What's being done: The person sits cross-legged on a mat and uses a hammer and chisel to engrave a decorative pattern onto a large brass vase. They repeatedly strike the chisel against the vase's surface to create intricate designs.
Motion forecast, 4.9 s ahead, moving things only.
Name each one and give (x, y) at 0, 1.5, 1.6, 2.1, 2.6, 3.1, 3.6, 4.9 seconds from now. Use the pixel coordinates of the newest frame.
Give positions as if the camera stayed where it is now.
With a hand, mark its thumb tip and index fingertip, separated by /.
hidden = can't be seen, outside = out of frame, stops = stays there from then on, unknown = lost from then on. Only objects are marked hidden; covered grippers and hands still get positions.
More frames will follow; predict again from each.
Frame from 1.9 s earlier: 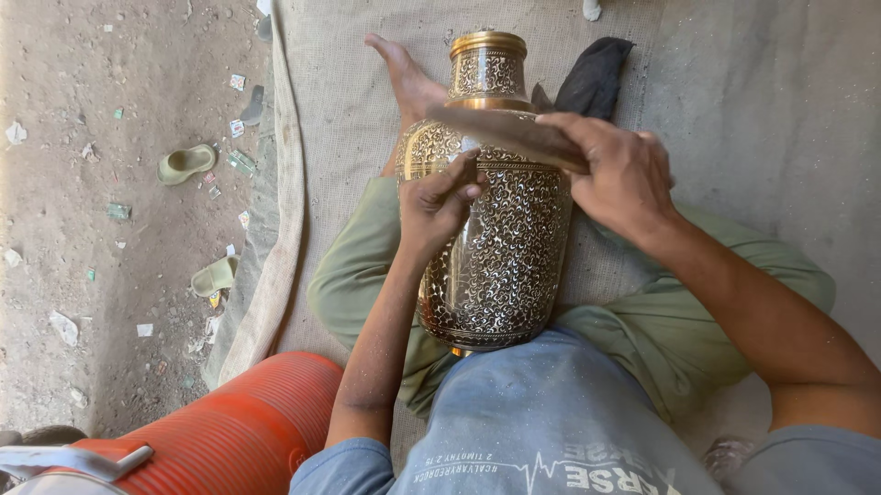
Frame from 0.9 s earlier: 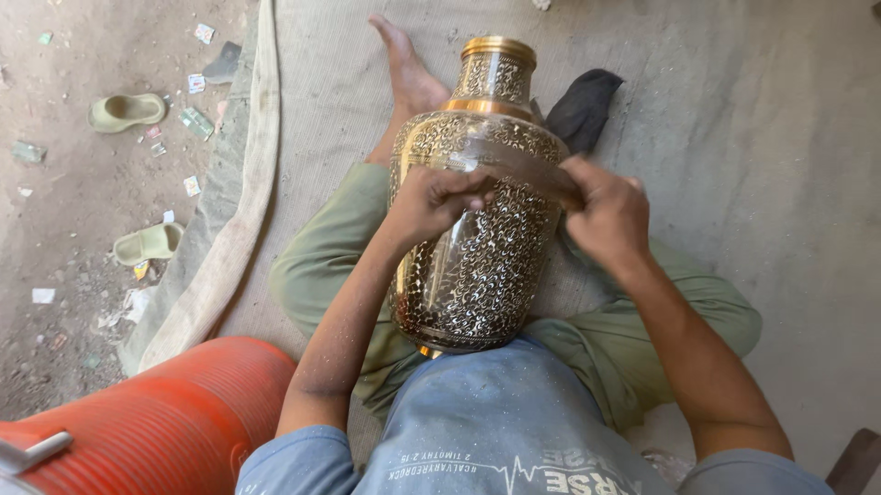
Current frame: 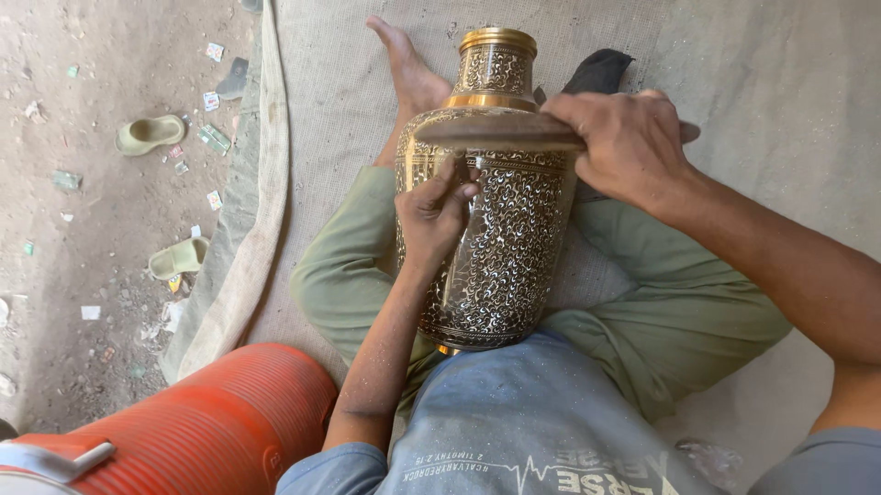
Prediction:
wooden mallet stick: (544, 132) (771, 41) (792, 34) (866, 27) outside outside outside outside
small metal chisel: (464, 169) (675, 98) (696, 93) (771, 69) (803, 53) (831, 64) (841, 139) (872, 239)
large engraved brass vase: (487, 209) (699, 139) (718, 133) (793, 110) (824, 91) (853, 95) (860, 169) outside
left hand: (475, 181)/(473, 157) (681, 109)/(681, 78) (699, 102)/(703, 71) (774, 82)/(782, 49) (808, 68)/(816, 30) (835, 83)/(844, 41) (842, 153)/(850, 117) (879, 249)/(874, 220)
right hand: (569, 143)/(548, 107) (798, 68)/(783, 28) (823, 63)/(801, 27) outside/(866, 6) outside outside outside outside

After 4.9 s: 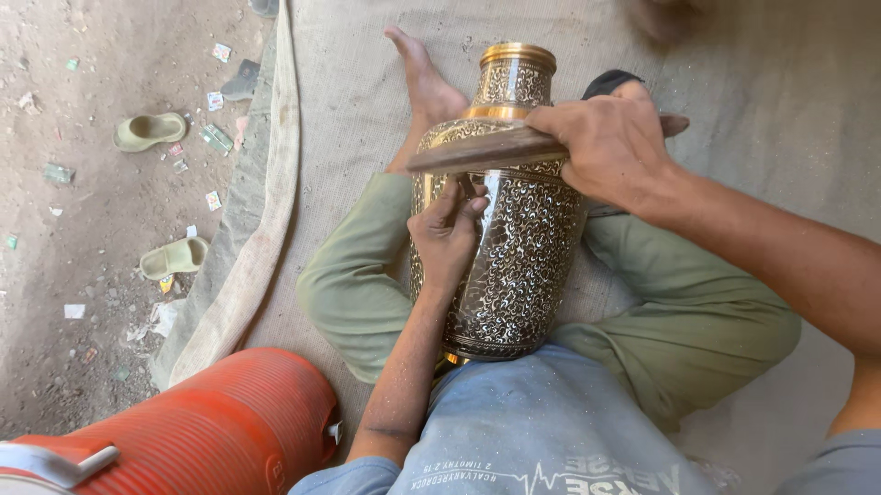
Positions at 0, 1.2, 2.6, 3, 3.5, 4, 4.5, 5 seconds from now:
wooden mallet stick: (530, 144) (522, 252) (685, 413) (697, 448) (715, 484) outside outside outside
small metal chisel: (467, 186) (479, 298) (625, 448) (634, 471) (646, 490) outside outside outside
large engraved brass vase: (500, 220) (511, 328) (651, 466) (659, 487) outside outside outside outside
left hand: (479, 198)/(462, 163) (491, 307)/(477, 280) (632, 455)/(622, 438) (642, 476)/(631, 460) outside/(648, 481) outside outside outside
right hand: (559, 148)/(531, 117) (553, 287)/(521, 258) (730, 442)/(699, 425) (741, 473)/(708, 455) (746, 492)/(714, 476) outside outside outside

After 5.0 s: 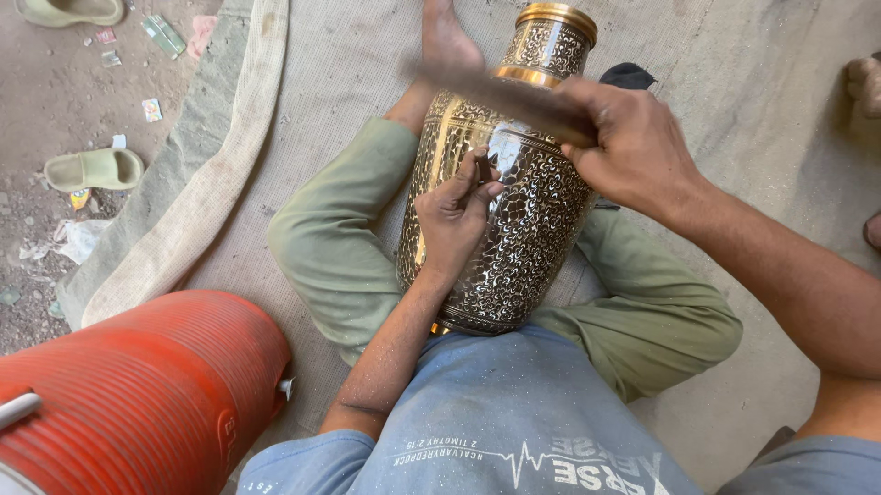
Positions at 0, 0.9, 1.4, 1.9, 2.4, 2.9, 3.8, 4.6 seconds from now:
wooden mallet stick: (540, 110) outside outside outside outside outside outside outside
small metal chisel: (483, 168) (414, 46) (406, 15) (428, 23) (460, 36) (480, 43) (418, 32) (387, 9)
large engraved brass vase: (504, 186) (438, 49) (428, 17) (448, 28) (478, 41) (497, 51) (480, 59) (413, 25)
left hand: (498, 180)/(484, 144) (427, 61)/(409, 13) (416, 31)/outside (434, 41)/outside (468, 53)/(451, 6) (489, 55)/(480, 17) (435, 53)/(414, 10) (396, 27)/outside
right hand: (570, 138)/(559, 108) outside outside outside outside outside (562, 13)/outside outside

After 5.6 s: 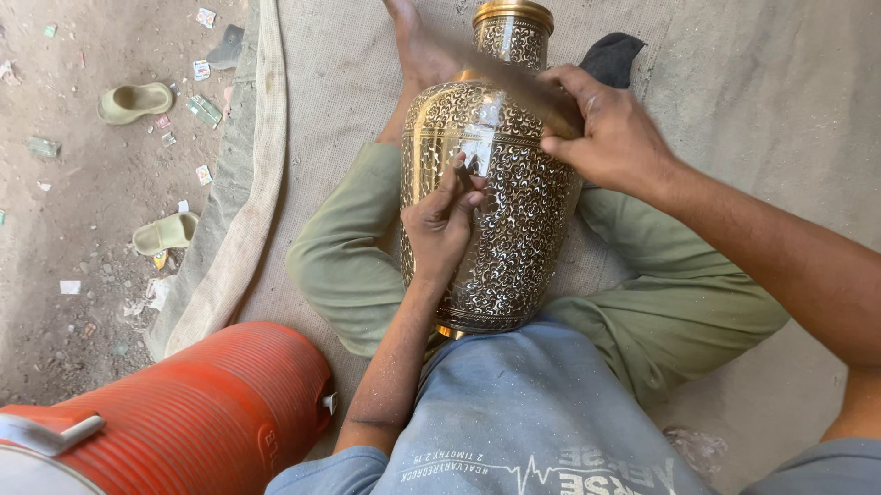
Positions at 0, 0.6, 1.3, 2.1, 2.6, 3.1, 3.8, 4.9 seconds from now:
wooden mallet stick: (526, 91) (456, 108) (409, 98) (373, 135) (408, 105) (417, 153) (396, 152) (354, 111)
small metal chisel: (464, 179) (424, 183) (387, 188) (356, 196) (345, 182) (356, 182) (333, 181) (299, 182)
large engraved brass vase: (491, 186) (464, 188) (428, 191) (398, 196) (387, 197) (378, 196) (361, 195) (335, 204)
left hand: (476, 191)/(463, 152) (437, 196)/(418, 159) (400, 201)/(378, 164) (372, 207)/(345, 170) (362, 197)/(336, 155) (365, 202)/(358, 160) (348, 195)/(339, 166) (310, 196)/(299, 163)
right hand: (554, 142)/(538, 96) (506, 139)/(482, 106) (465, 148)/(439, 125) (434, 157)/(407, 135) (451, 149)/(435, 116) (425, 162)/(422, 125) (417, 160)/(403, 123) (390, 169)/(365, 133)

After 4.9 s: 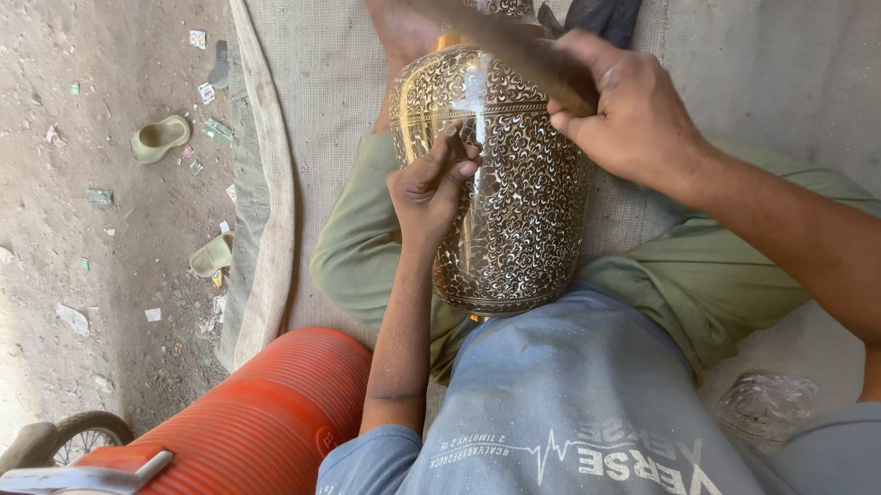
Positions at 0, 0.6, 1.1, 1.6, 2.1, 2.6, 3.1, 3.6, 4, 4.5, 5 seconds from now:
wooden mallet stick: (530, 58) (507, 58) (586, 77) (579, 146) (588, 108) (604, 62) (541, 144) (531, 139) (516, 158) (507, 175) (717, 168)
small metal chisel: (457, 147) (458, 148) (501, 137) (496, 154) (486, 148) (478, 141) (459, 152) (446, 159) (444, 169) (415, 185) (378, 158)
large engraved brass vase: (494, 162) (492, 155) (489, 154) (484, 155) (471, 159) (472, 159) (460, 166) (448, 174) (445, 186) (437, 206) (435, 197)
left hand: (467, 159)/(457, 127) (465, 160)/(460, 130) (494, 155)/(509, 112) (500, 157)/(518, 145) (485, 164)/(501, 118) (475, 153)/(489, 119) (461, 161)/(474, 149) (446, 171)/(460, 146) (442, 184)/(456, 157) (413, 194)/(426, 173) (385, 178)/(380, 157)
right hand: (569, 112)/(545, 78) (541, 101)/(522, 75) (580, 142)/(604, 97) (592, 168)/(608, 131) (575, 167)/(593, 122) (568, 152)/(579, 112) (555, 160)/(565, 125) (535, 173)/(544, 140) (530, 190)/(529, 155) (522, 218)/(521, 181) (641, 184)/(674, 168)

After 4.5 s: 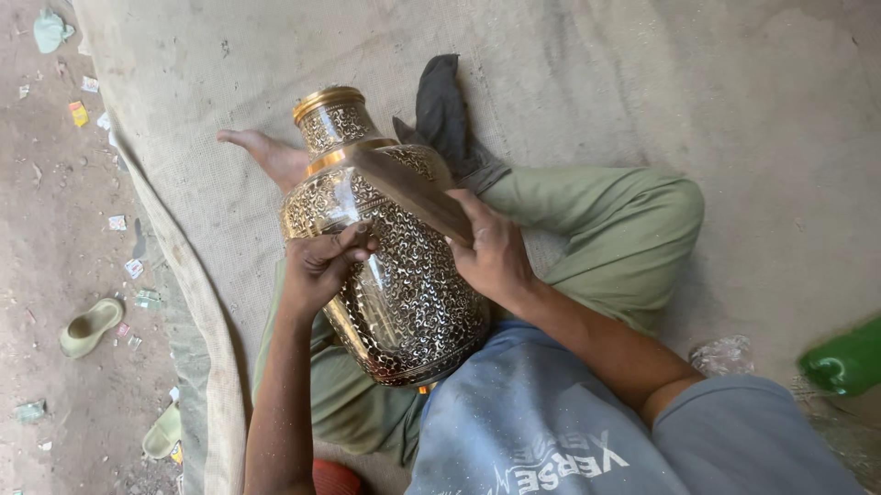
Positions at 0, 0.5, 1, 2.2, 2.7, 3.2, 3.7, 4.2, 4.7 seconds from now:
wooden mallet stick: (429, 203) (581, 153) (412, 189) (341, 205) (332, 210) (345, 177) (380, 228) (398, 207) (429, 212)
small metal chisel: (362, 239) (326, 232) (332, 232) (302, 248) (304, 259) (315, 260) (327, 270) (346, 269) (380, 267)
large engraved brass vase: (385, 250) (383, 248) (351, 245) (323, 257) (327, 269) (334, 272) (350, 277) (364, 282) (397, 287)
left hand: (363, 248)/(367, 226) (337, 245)/(327, 230) (342, 240)/(331, 214) (313, 254)/(311, 243) (314, 265)/(302, 239) (324, 271)/(311, 240) (339, 276)/(332, 252) (357, 278)/(346, 252) (392, 271)/(393, 260)
right hand: (455, 234)/(441, 204) (536, 183)/(555, 164) (438, 222)/(435, 177) (372, 203)/(344, 182) (365, 220)/(349, 204) (379, 227)/(363, 193) (403, 225)/(389, 211) (425, 223)/(412, 205) (470, 214)/(450, 204)

